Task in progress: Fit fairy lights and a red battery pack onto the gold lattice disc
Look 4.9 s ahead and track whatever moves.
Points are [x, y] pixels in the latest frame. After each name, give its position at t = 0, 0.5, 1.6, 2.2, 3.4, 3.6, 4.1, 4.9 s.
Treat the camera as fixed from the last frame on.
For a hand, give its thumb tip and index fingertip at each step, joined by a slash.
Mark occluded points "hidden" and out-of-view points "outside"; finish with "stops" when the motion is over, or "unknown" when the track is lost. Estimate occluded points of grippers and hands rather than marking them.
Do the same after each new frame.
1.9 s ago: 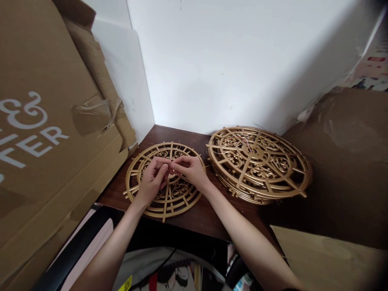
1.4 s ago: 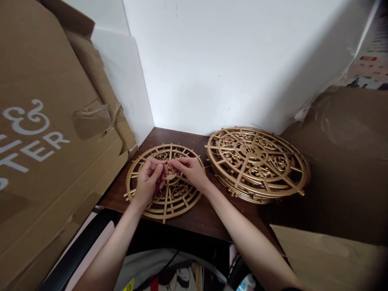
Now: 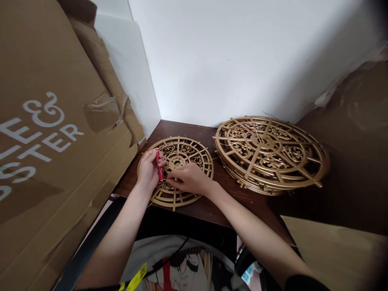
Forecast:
red battery pack: [159, 166] [165, 160] [168, 161] [168, 159] [166, 161] [169, 163] [168, 166] [166, 171]
thin fairy light wire: [167, 178] [171, 171] hidden hidden [178, 153] [184, 146] [190, 152] [168, 148]
left hand: [159, 149]/[157, 152] [163, 146]/[162, 147] [163, 145]/[163, 149] [163, 146]/[164, 149] [165, 145]/[166, 147] [171, 146]/[170, 148] [190, 157]/[192, 160] [168, 146]/[172, 148]
right hand: [168, 181]/[170, 183] [171, 173]/[177, 176] [173, 172]/[177, 176] [172, 173]/[176, 177] [180, 156]/[177, 160] [186, 149]/[183, 150] [196, 138]/[190, 143] [185, 162]/[178, 166]

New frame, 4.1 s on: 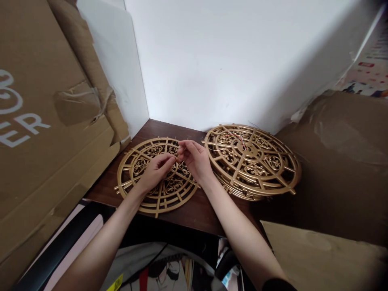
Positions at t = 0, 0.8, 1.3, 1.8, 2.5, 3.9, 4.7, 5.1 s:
thin fairy light wire: [178, 154] [154, 148] [155, 149] [151, 149] [165, 154] [169, 155] [165, 156] [165, 156]
left hand: [178, 160]/[179, 163] [155, 146]/[159, 149] [154, 146]/[158, 150] [149, 145]/[154, 149] unknown
right hand: [185, 140]/[178, 145] [171, 164]/[164, 168] [161, 166]/[161, 164] [165, 159]/[163, 160] [170, 155]/[166, 155] [168, 155]/[170, 158] stops

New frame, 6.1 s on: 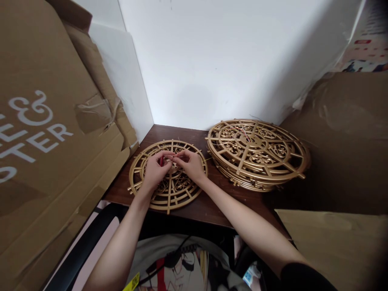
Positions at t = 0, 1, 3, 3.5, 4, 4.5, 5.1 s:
thin fairy light wire: [172, 157] [174, 156] [174, 155] [171, 155] [174, 147] [185, 142] [185, 147]
right hand: [171, 158]/[174, 159] [174, 156]/[176, 156] [180, 157]/[177, 156] [173, 166]/[171, 165] [177, 151]/[177, 150] [185, 144]/[184, 143] [188, 143]/[192, 140]

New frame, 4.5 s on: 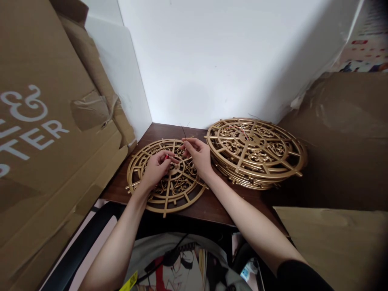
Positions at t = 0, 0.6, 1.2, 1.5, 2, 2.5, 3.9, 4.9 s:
red battery pack: [166, 159] [162, 157] [161, 170] [160, 166] [161, 162] hidden [164, 160] [164, 151]
thin fairy light wire: [184, 141] [184, 145] [169, 152] [173, 151] [182, 142] [185, 140] [182, 140] [181, 141]
left hand: [174, 161]/[175, 156] [170, 159]/[170, 152] [169, 155]/[167, 150] [167, 155]/[166, 142] [170, 168]/[174, 155] [168, 160]/[167, 162] [177, 161]/[177, 158] [178, 148]/[179, 144]
right hand: [184, 142]/[183, 141] [187, 141]/[191, 139] [173, 152]/[174, 155] [173, 152]/[174, 154] [182, 142]/[183, 144] [185, 140]/[186, 143] [183, 141]/[184, 143] [183, 142]/[183, 142]

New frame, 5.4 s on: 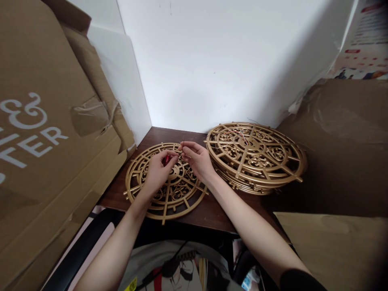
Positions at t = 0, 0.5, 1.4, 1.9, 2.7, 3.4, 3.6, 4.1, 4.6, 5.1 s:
red battery pack: [167, 161] [164, 167] [164, 166] [164, 167] [166, 169] [166, 171] [168, 170] stops
thin fairy light wire: [180, 149] [177, 151] [175, 151] [175, 153] [176, 153] [175, 154] [174, 153] [172, 156] stops
left hand: [179, 157]/[179, 159] [176, 155]/[172, 150] [176, 154]/[170, 150] [176, 155]/[171, 152] [177, 156]/[173, 155] [173, 157]/[174, 155] [172, 158]/[175, 154] [173, 159]/[170, 155] [172, 160]/[170, 157] [172, 160]/[170, 158]
right hand: [183, 148]/[183, 145] [180, 151]/[181, 149] [175, 154]/[177, 155] [175, 155]/[176, 155] [176, 151]/[178, 154] [174, 155]/[177, 156] [174, 154]/[176, 156] [173, 156]/[174, 159] stops

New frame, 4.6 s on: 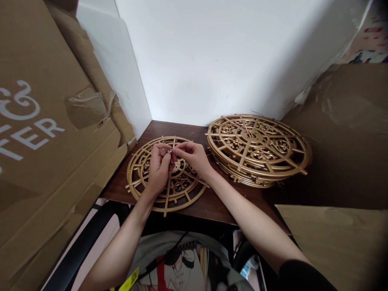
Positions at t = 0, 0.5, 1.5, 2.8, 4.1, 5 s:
red battery pack: [169, 160] [170, 161] [155, 165] [158, 162] [157, 164] [157, 165]
thin fairy light wire: [172, 150] [172, 149] [168, 159] [164, 173] hidden hidden
left hand: [172, 153]/[169, 150] [172, 153]/[170, 151] [153, 151]/[148, 151] stops
right hand: [172, 150]/[174, 152] [172, 150]/[174, 153] [172, 160]/[170, 157] [165, 175]/[167, 179] [162, 176]/[166, 177] [161, 176]/[167, 179]

